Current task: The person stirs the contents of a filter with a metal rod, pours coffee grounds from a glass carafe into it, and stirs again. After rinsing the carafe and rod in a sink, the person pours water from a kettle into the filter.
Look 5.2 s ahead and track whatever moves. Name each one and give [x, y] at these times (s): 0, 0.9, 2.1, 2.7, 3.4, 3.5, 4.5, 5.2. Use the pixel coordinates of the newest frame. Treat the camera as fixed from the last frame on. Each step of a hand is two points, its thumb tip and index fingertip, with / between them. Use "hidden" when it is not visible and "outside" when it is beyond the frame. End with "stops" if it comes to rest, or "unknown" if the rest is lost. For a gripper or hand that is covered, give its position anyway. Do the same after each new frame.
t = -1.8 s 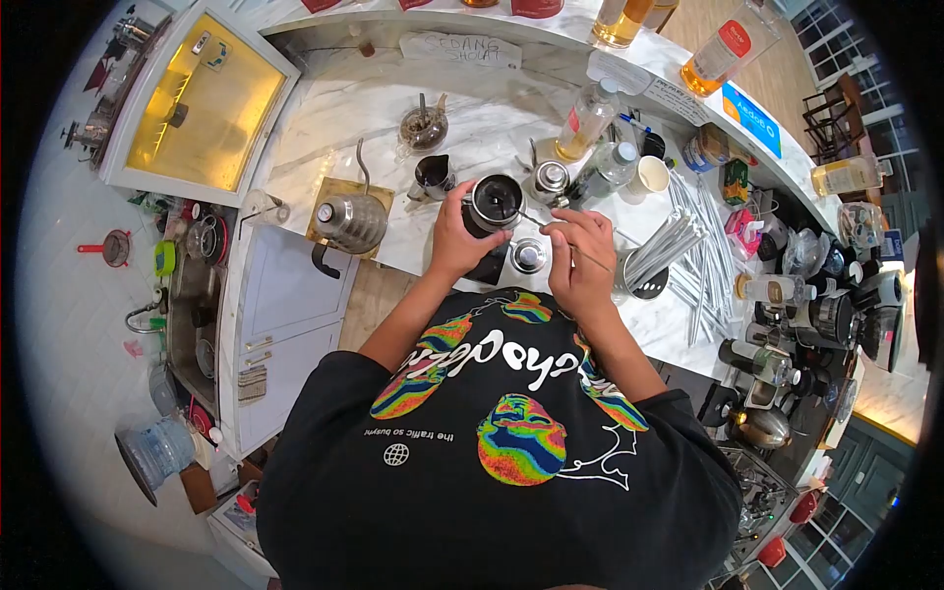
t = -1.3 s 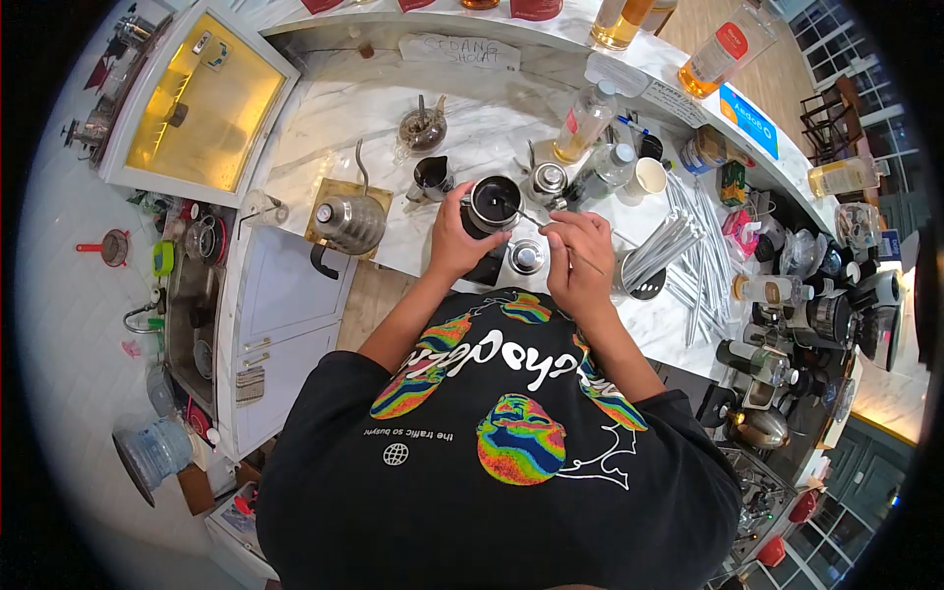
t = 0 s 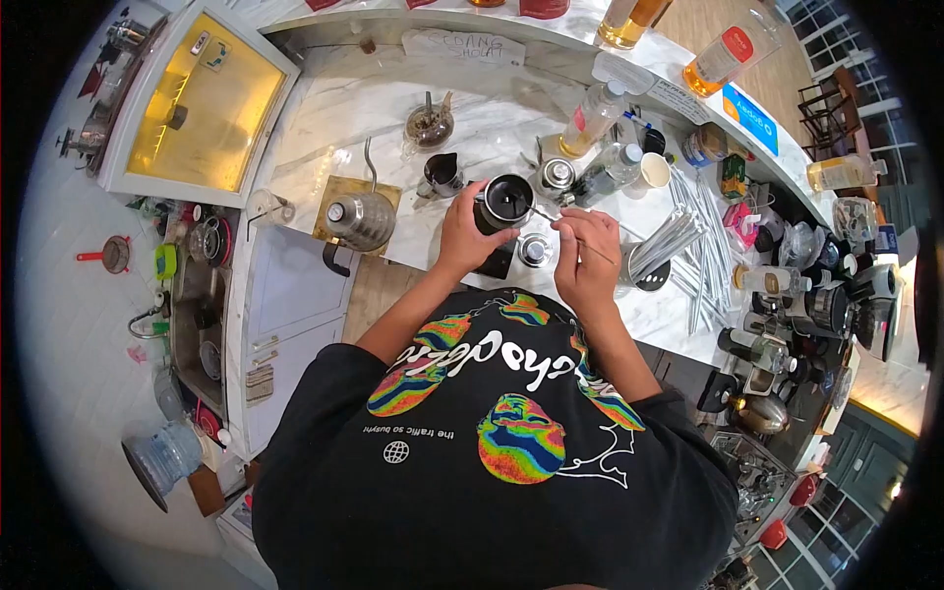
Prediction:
thin metal stirring rod: [562, 226] [546, 228] [559, 220] [565, 226] [576, 218] [577, 221] [583, 230] [581, 231]
right hand: [561, 223]/[559, 224] [551, 226]/[547, 228] [562, 220]/[557, 220] [567, 227]/[563, 226] [579, 220]/[576, 218] [580, 224]/[577, 220] [584, 234]/[583, 229] [582, 235]/[580, 227]

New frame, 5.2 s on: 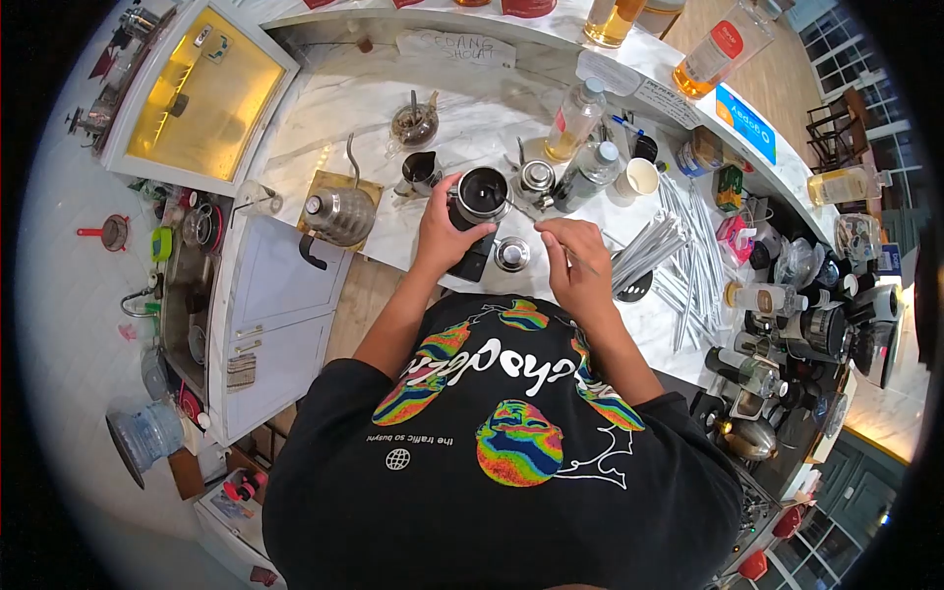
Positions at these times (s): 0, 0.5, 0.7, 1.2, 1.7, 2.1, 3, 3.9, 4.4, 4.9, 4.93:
thin metal stirring rod: [543, 230] [539, 228] [539, 235] [546, 229] [549, 224] [538, 226] [530, 205] [405, 195] hidden hidden hidden
left hand: [493, 224]/[458, 172] [491, 225]/[457, 173] [491, 225]/[458, 173] [491, 224]/[457, 173] [490, 223]/[457, 173] [490, 225]/[458, 173] [436, 226]/[415, 174] [368, 247]/[360, 215] [352, 255]/[345, 223] [361, 298]/[353, 267] [362, 302]/[354, 271]
right hand: [544, 235]/[542, 226] [540, 234]/[538, 225] [538, 235]/[532, 226] [546, 229]/[542, 224] [547, 225]/[543, 220] [540, 223]/[533, 221] [569, 211]/[545, 209] [396, 188]/[401, 185] [399, 194]/[411, 183] [384, 270]/[397, 244] [385, 277]/[397, 253]

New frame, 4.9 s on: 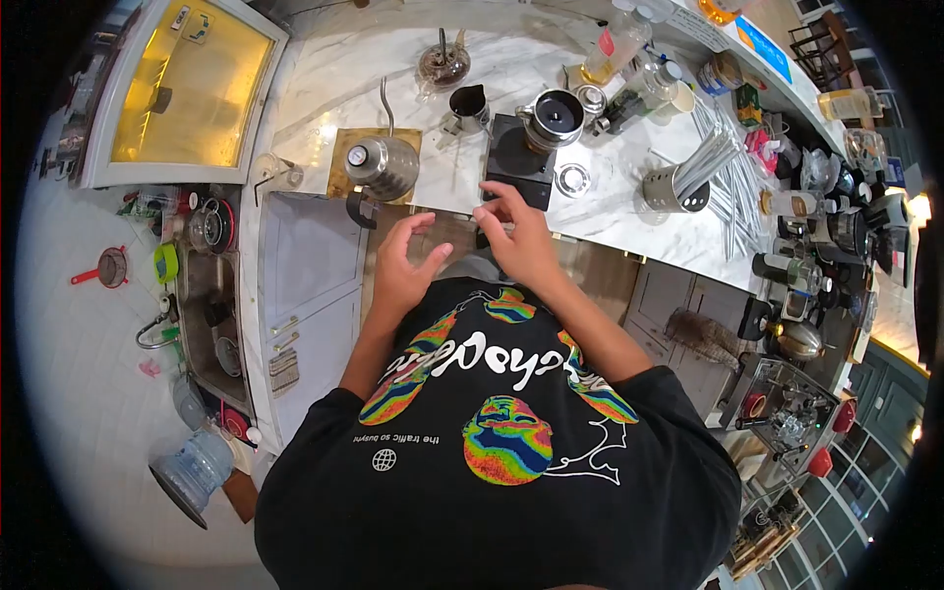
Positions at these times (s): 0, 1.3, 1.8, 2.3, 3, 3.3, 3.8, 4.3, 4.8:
large steel gooseneck kettle with black handle: [382, 167] [380, 166] [426, 224] [525, 269] [591, 239] [599, 237] [605, 227] [615, 228] [610, 221]
left hand: [448, 246]/[431, 214] [318, 250]/[312, 230] [343, 232]/[342, 215] [403, 228]/[402, 210] [473, 229]/[467, 208] [484, 203]/[476, 178] [501, 103]/[494, 86] [529, 104]/[521, 94] [530, 108]/[520, 103]
right hand: [478, 210]/[485, 183] [354, 191]/[358, 213] [415, 258]/[418, 282] [522, 326]/[516, 349] [611, 283]/[612, 311] [621, 277]/[622, 306] [633, 265]/[632, 291] [644, 263]/[646, 294] [643, 254]/[644, 284]

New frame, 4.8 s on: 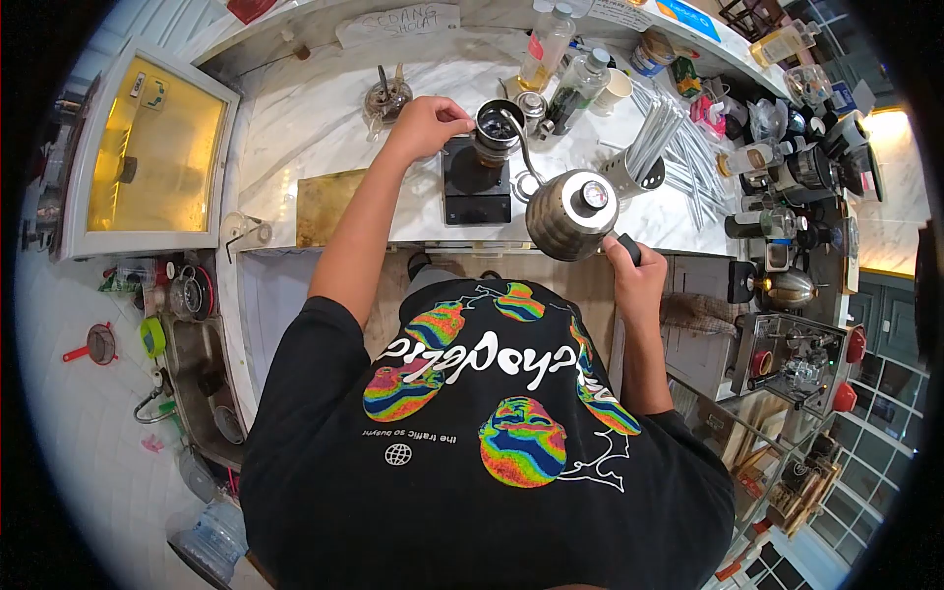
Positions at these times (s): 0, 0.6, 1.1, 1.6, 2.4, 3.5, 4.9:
large steel gooseneck kettle with black handle: [571, 214] [585, 217] [586, 219] [587, 220] [593, 218] [574, 207] [337, 211]
left hand: [472, 123]/[462, 121] [471, 122]/[463, 120] [471, 122]/[464, 121] [471, 122]/[461, 120] [468, 119]/[459, 117] [362, 186]/[334, 167] [278, 278]/[273, 262]

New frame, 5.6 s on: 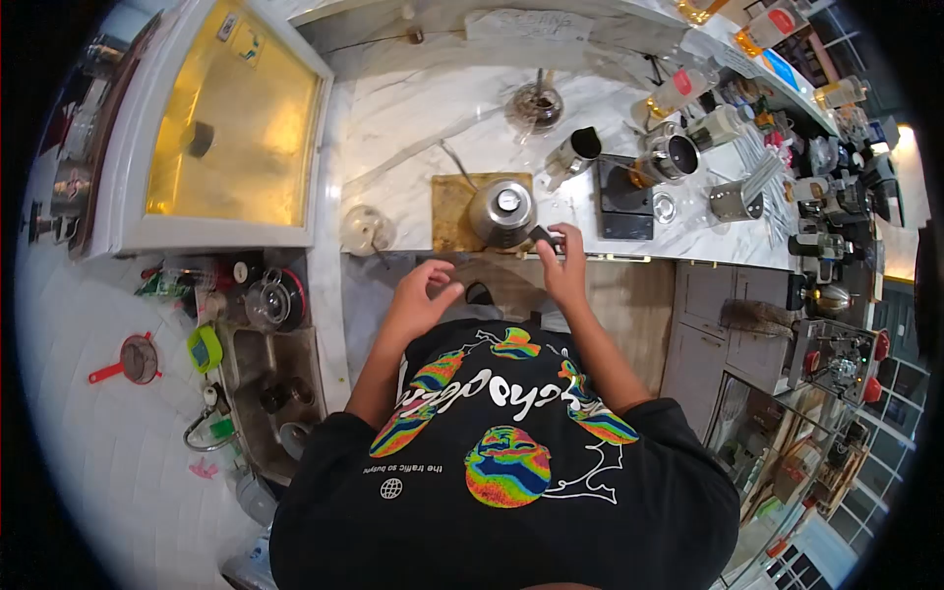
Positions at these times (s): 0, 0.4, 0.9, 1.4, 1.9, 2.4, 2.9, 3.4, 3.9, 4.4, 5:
small steel gooseneck pot with lid: [671, 136] [671, 136] [671, 136] [672, 144] [717, 160] [761, 162] [760, 158] stops
left hand: [458, 283]/[448, 263] [578, 253]/[570, 215] [643, 223]/[634, 214] [642, 189]/[613, 169] [663, 191]/[613, 155] [671, 194]/[639, 143] [667, 186]/[652, 142] [669, 183]/[659, 143] [669, 183]/[660, 142] [668, 183]/[662, 144] [662, 189]/[658, 149]
right hand: [538, 238]/[553, 231] [667, 229]/[669, 227] [683, 152]/[680, 155] [671, 148]/[667, 165] [718, 167]/[713, 185] [750, 173]/[764, 187] [742, 177]/[757, 182] [748, 173]/[762, 176] [749, 176]/[763, 177] [744, 176]/[754, 176] [741, 176]/[756, 178]

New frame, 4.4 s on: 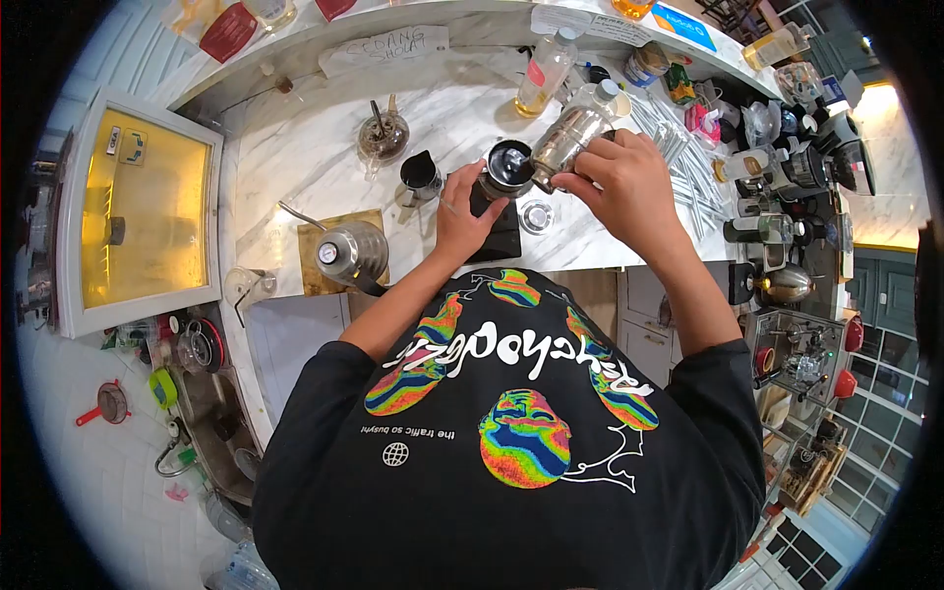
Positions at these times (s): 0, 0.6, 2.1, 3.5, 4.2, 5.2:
small steel gooseneck pot with lid: [569, 142] [571, 145] [560, 296] [293, 474] [201, 452] [194, 422]
left hand: [506, 198]/[483, 157] [500, 205]/[478, 164] [525, 309]/[520, 290] [303, 470]/[286, 468] [216, 447]/[205, 449] [233, 455]/[233, 455]
right hand: [564, 179]/[584, 174] [558, 180]/[588, 176] [581, 292]/[579, 302] [309, 460]/[315, 450] [218, 447]/[219, 438] [201, 413]/[210, 411]

